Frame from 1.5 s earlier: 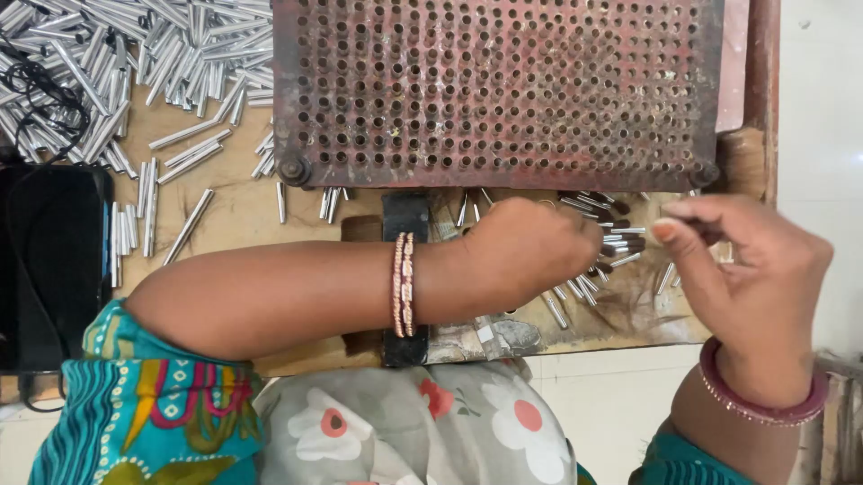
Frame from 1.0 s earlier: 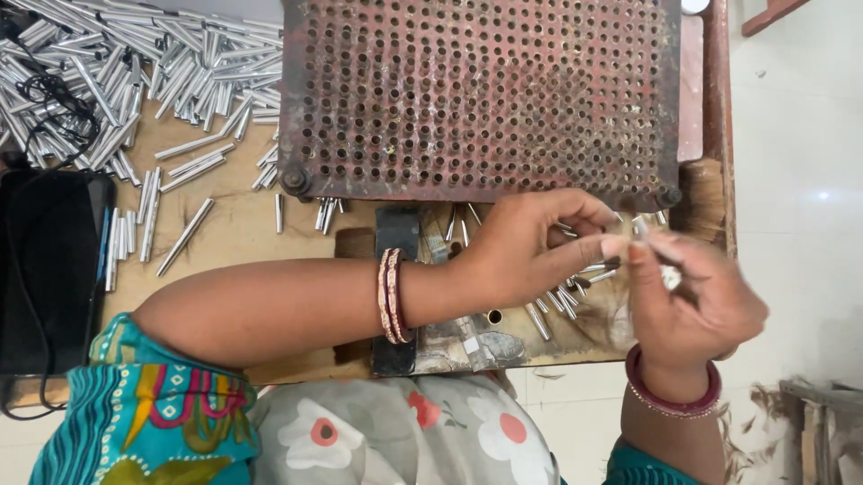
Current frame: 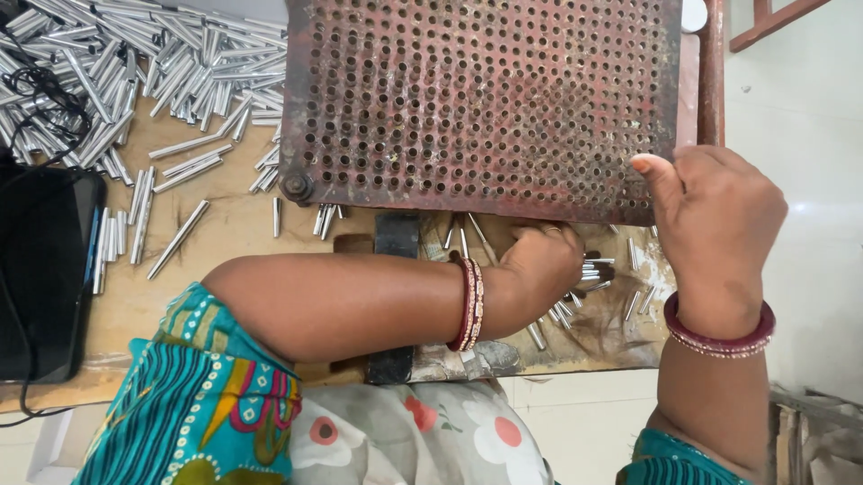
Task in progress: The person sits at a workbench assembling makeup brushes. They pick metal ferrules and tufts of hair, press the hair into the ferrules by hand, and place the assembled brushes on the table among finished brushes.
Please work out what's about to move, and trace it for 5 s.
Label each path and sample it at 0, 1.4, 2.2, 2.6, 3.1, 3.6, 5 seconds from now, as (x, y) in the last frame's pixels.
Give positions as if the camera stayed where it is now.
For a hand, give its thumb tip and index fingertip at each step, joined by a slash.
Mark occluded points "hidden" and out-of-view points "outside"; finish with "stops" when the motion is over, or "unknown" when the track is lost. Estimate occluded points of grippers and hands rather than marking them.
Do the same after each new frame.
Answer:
bunch of brush heads: hidden (555, 203) (541, 198) (544, 191) (529, 176) (529, 178) (540, 188)
brush head with silver ferrule: hidden hidden hidden hidden (667, 159) (639, 185) hidden
left hand: (554, 259)/(556, 237) (551, 225)/(543, 235) (572, 218)/(563, 228) (573, 211)/(569, 213) (546, 200)/(552, 180) (549, 193)/(561, 184) (562, 206)/(566, 227)
right hand: (635, 159)/(681, 181) (573, 244)/(572, 221) (657, 177)/(664, 188) (623, 164)/(657, 179) (699, 174)/(703, 169) (667, 174)/(677, 174) (671, 177)/(689, 193)

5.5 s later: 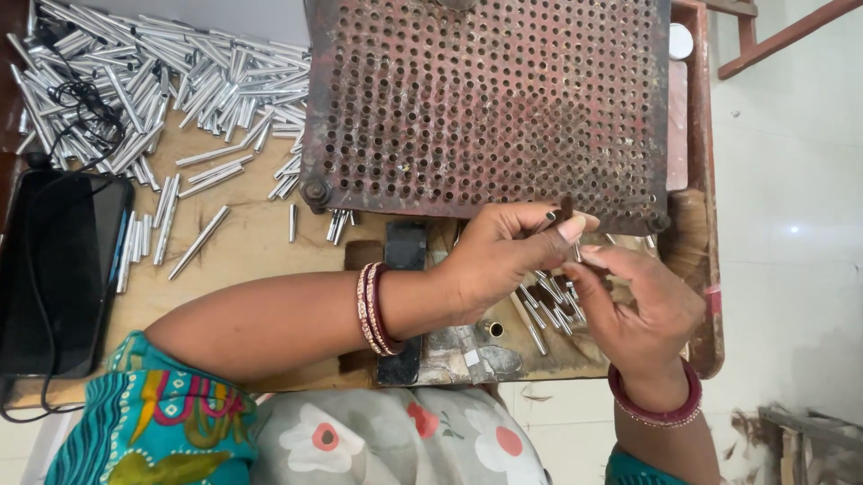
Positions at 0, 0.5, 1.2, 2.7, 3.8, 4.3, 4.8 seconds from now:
bunch of brush heads: (557, 217) (521, 207) (517, 197) (510, 208) hidden hidden hidden
brush head with silver ferrule: hidden (664, 194) (647, 186) hidden hidden hidden hidden
brush head with silver ferrule: hidden hidden hidden hidden (667, 211) (657, 187) hidden
left hand: (575, 226)/(594, 232) (537, 220)/(553, 218) (532, 203)/(549, 212) (532, 236)/(536, 216) (567, 278)/(585, 166) (549, 249)/(557, 179) (546, 272)/(552, 261)
right hand: (562, 272)/(596, 249) (694, 200)/(697, 202) (670, 171)/(683, 190) (679, 203)/(687, 200) (678, 211)/(688, 204) (684, 185)/(690, 196) (683, 206)/(697, 209)

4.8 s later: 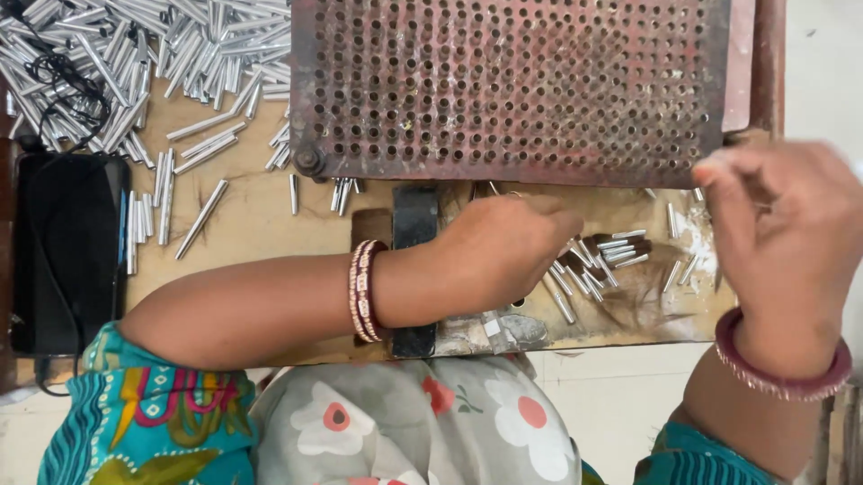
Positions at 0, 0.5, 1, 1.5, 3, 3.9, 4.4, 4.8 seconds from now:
brush head with silver ferrule: hidden hidden (635, 223) (681, 155) hidden hidden hidden hidden
brush head with silver ferrule: hidden hidden hidden (596, 197) (666, 175) hidden hidden hidden
brush head with silver ferrule: hidden hidden hidden hidden hidden hidden (719, 198) (708, 176)
left hand: (553, 248)/(559, 236) (553, 253)/(548, 255) (539, 258)/(555, 238) (575, 211)/(587, 176) (575, 202)/(581, 143) (564, 250)/(559, 254) (545, 245)/(550, 232) (531, 246)/(532, 238)
right hand: (705, 170)/(720, 173) (638, 238)/(632, 224) (645, 236)/(654, 228) (709, 143)/(721, 149) (692, 162)/(706, 170) (614, 235)/(610, 225) (754, 197)/(761, 195) (742, 169)/(746, 170)

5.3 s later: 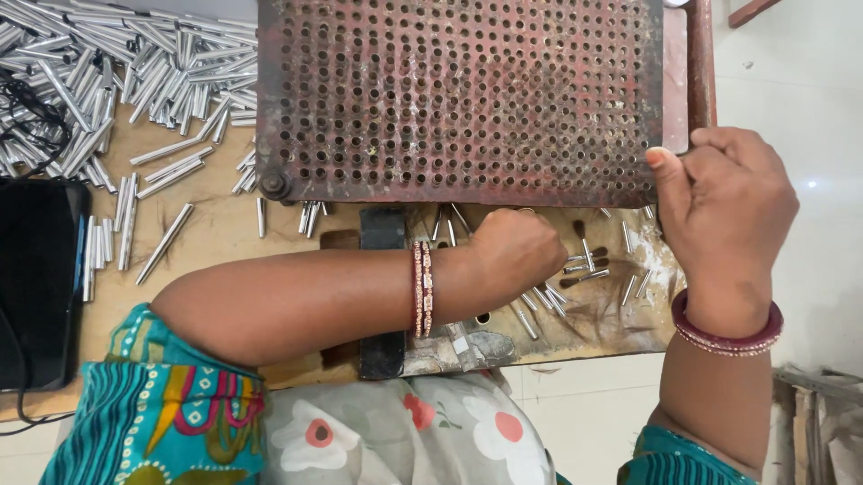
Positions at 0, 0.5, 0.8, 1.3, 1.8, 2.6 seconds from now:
brush head with silver ferrule: hidden hidden (636, 198) (605, 141) hidden hidden
brush head with silver ferrule: hidden (580, 246) (571, 178) (569, 133) (575, 157) (598, 119)
left hand: (535, 261)/(529, 263) (561, 254)/(570, 222) (553, 196)/(538, 178) (553, 155)/(539, 144) (559, 174)/(547, 162) (540, 113)/(525, 69)
right hand: (650, 153)/(689, 176) (591, 245)/(599, 236) (641, 199)/(649, 204) (629, 133)/(637, 137) (598, 124)/(628, 119) (627, 109)/(636, 111)

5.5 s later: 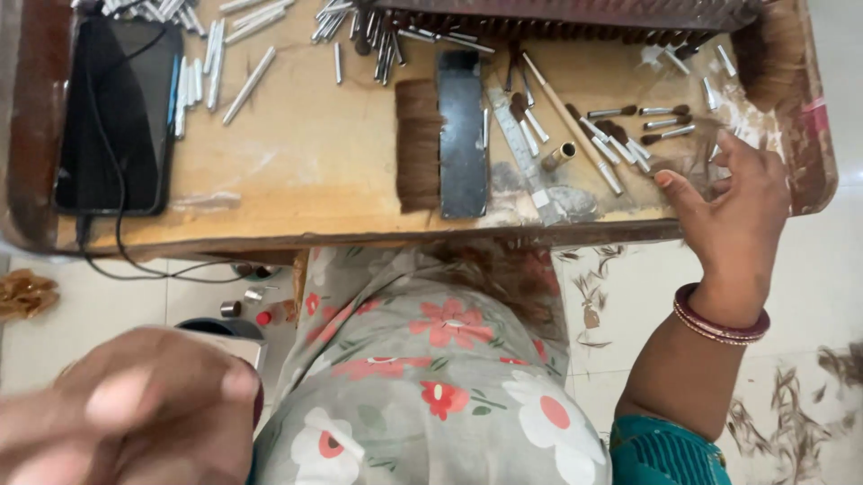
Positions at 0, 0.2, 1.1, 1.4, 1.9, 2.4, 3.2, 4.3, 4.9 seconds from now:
clump of loose brown hair: (701, 145) (694, 151) (807, 259) hidden hidden hidden hidden hidden hidden
wooden stick with metal tip: (572, 123) (572, 123) (572, 123) (572, 123) (525, 83) (445, 103) stops
right hand: (665, 178)/(723, 138) (683, 172)/(713, 143) (825, 271)/(838, 277) (733, 225)/(760, 211) (590, 165)/(603, 169) (525, 130)/(543, 101) (528, 127)/(541, 115) (491, 86)/(485, 72) (631, 93)/(634, 90)

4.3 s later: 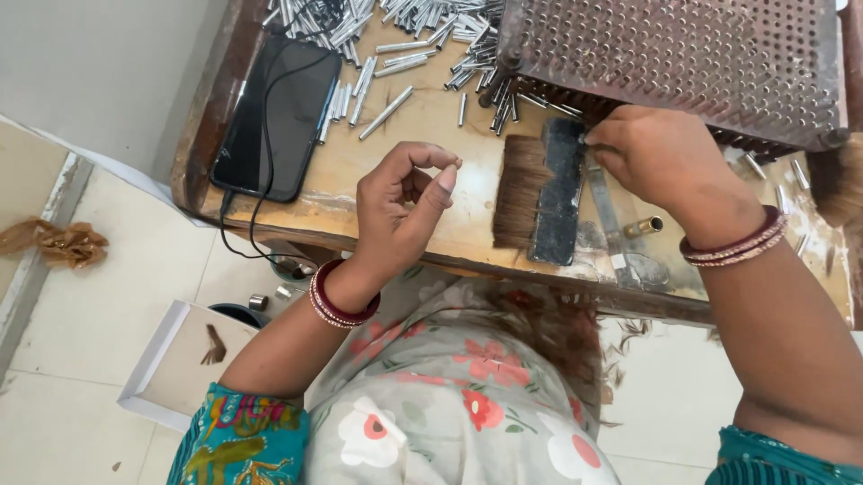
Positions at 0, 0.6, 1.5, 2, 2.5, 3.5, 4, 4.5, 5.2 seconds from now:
tuft of brown hair: hidden hidden hidden hidden (483, 235) (541, 250) (566, 262) (631, 233) hidden
left hand: (449, 175)/(448, 164) (486, 206)/(483, 142) (466, 227)/(464, 158) (430, 189)/(420, 130) (486, 241)/(479, 212) (524, 253)/(517, 251) (546, 252)/(543, 261) (580, 226)/(570, 159) (609, 252)/(641, 168)
right hand: (598, 156)/(596, 140) (727, 190)/(731, 188) (495, 268)/(509, 225) (526, 247)/(529, 239) (512, 231)/(531, 236) (538, 271)/(552, 251) (575, 303)/(611, 256) (652, 230)/(653, 235) (604, 256)/(630, 225)

